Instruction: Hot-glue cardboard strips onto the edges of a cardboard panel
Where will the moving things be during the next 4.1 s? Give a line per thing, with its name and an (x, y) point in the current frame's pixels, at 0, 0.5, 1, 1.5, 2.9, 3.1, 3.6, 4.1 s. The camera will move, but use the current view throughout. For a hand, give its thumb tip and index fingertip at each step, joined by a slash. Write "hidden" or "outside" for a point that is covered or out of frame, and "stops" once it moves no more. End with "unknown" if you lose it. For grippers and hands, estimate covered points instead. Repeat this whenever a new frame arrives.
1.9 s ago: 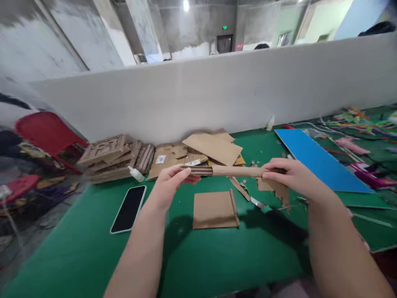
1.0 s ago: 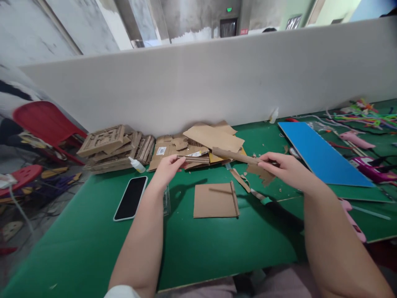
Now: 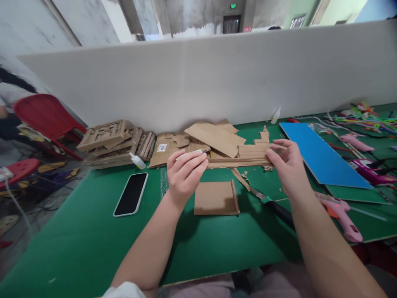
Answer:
stepped cardboard offcut: (248, 156) (248, 163) (242, 168) (246, 167) (239, 172) (235, 178) (233, 181) (230, 184)
left hand: (203, 167)/(209, 165) (229, 176)/(227, 171) (234, 179)/(225, 187) (232, 183)/(229, 168) (218, 173)/(227, 167) (222, 177)/(230, 172) (220, 181)/(224, 181) (221, 183)/(223, 187)
right hand: (268, 150)/(273, 140) (250, 169)/(266, 141) (240, 174)/(251, 148) (246, 167)/(257, 147) (255, 176)/(248, 172) (246, 179)/(240, 173) (242, 181)/(238, 179) (240, 186)/(239, 190)

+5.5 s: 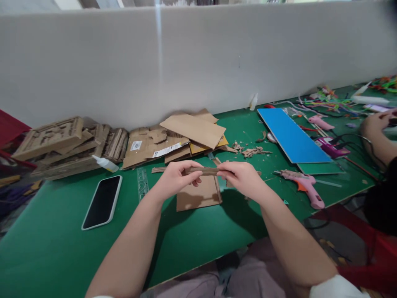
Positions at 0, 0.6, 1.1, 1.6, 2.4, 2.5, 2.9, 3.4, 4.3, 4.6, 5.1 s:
rectangular cardboard panel: (197, 194) (197, 194) (197, 194) (197, 194) (197, 194) (197, 194) (197, 194) (205, 194) (180, 187) (188, 192) (186, 190)
stepped cardboard offcut: (211, 171) (224, 181) (222, 180) (239, 163) stops
narrow cardboard strip: (159, 170) (159, 170) (159, 170) (172, 169) (167, 176) (164, 178) (156, 187) stops
narrow cardboard strip: (218, 190) (218, 190) (218, 190) (218, 190) (218, 190) (218, 190) (218, 190) (218, 190) (233, 205) (225, 195) (225, 195)
pink hot glue gun: (303, 183) (303, 183) (303, 183) (303, 183) (305, 184) (305, 185) (327, 178) (249, 193) (239, 189) (258, 179) (250, 201)
left hand: (202, 173)/(204, 172) (197, 169)/(201, 165) (196, 166)/(202, 158) (166, 172)/(169, 168) (166, 181)/(165, 173) (165, 182)/(159, 174) (199, 203)/(180, 182) (204, 199)/(195, 184) (170, 184)/(148, 173) (188, 186)/(184, 180) (189, 198)/(191, 186)
right hand: (220, 172)/(216, 173) (219, 174)/(217, 175) (221, 173)/(220, 174) (242, 150)/(243, 141) (301, 188)/(307, 193) (301, 187)/(306, 191) (323, 183)/(321, 186) (246, 192)/(236, 186) (237, 190)/(230, 185) (251, 191)/(252, 190) (232, 218)/(233, 210)

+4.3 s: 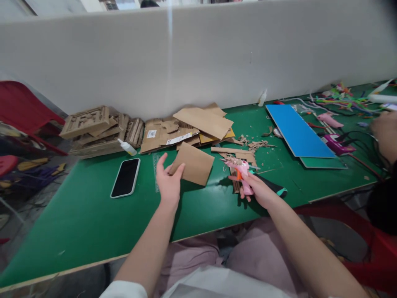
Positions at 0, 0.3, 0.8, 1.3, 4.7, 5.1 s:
rectangular cardboard panel: (193, 164) (200, 169) stops
narrow cardboard strip: (236, 185) (225, 172) stops
pink hot glue gun: (243, 174) (259, 163) (247, 180) (239, 187) (244, 193) (242, 193)
left hand: (183, 164)/(165, 154) (199, 167)/(194, 163) (199, 177)/(201, 167) (197, 176)/(199, 166) stops
right hand: (241, 173)/(234, 170) (253, 172)/(254, 173) (235, 192)/(236, 187) (228, 197)/(225, 190) (227, 196)/(233, 201) (232, 191)/(230, 183)

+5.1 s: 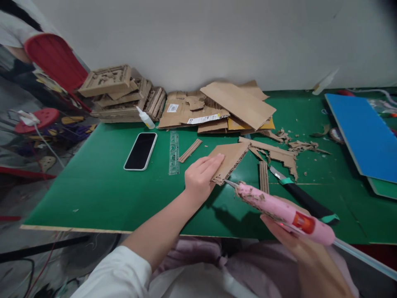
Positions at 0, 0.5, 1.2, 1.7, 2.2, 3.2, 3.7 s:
pink hot glue gun: (285, 213) (287, 209) (289, 204) (288, 202) (289, 202) (293, 200) (297, 200)

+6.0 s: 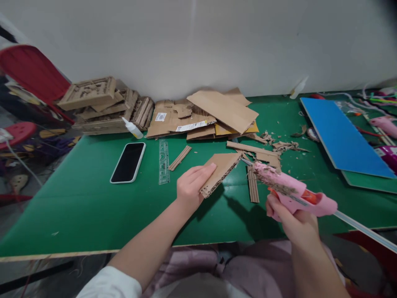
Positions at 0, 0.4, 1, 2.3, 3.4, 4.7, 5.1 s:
pink hot glue gun: (293, 190) (295, 189) (295, 189) hidden (344, 161) (345, 175) (326, 179)

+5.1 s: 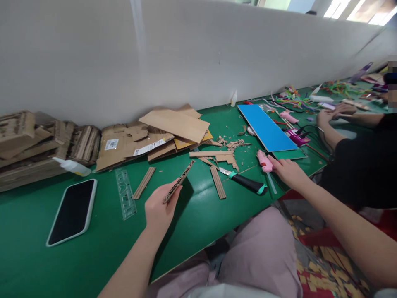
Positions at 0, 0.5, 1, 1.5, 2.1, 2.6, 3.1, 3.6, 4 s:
stepped cardboard offcut: (222, 156) (222, 156) (211, 154) (222, 156) stops
right hand: (273, 168)/(269, 157) (239, 157)/(237, 156) (211, 159)/(213, 158) (228, 137)/(225, 134) (219, 137)/(219, 134) (243, 140)/(243, 141) (241, 149)/(241, 146) stops

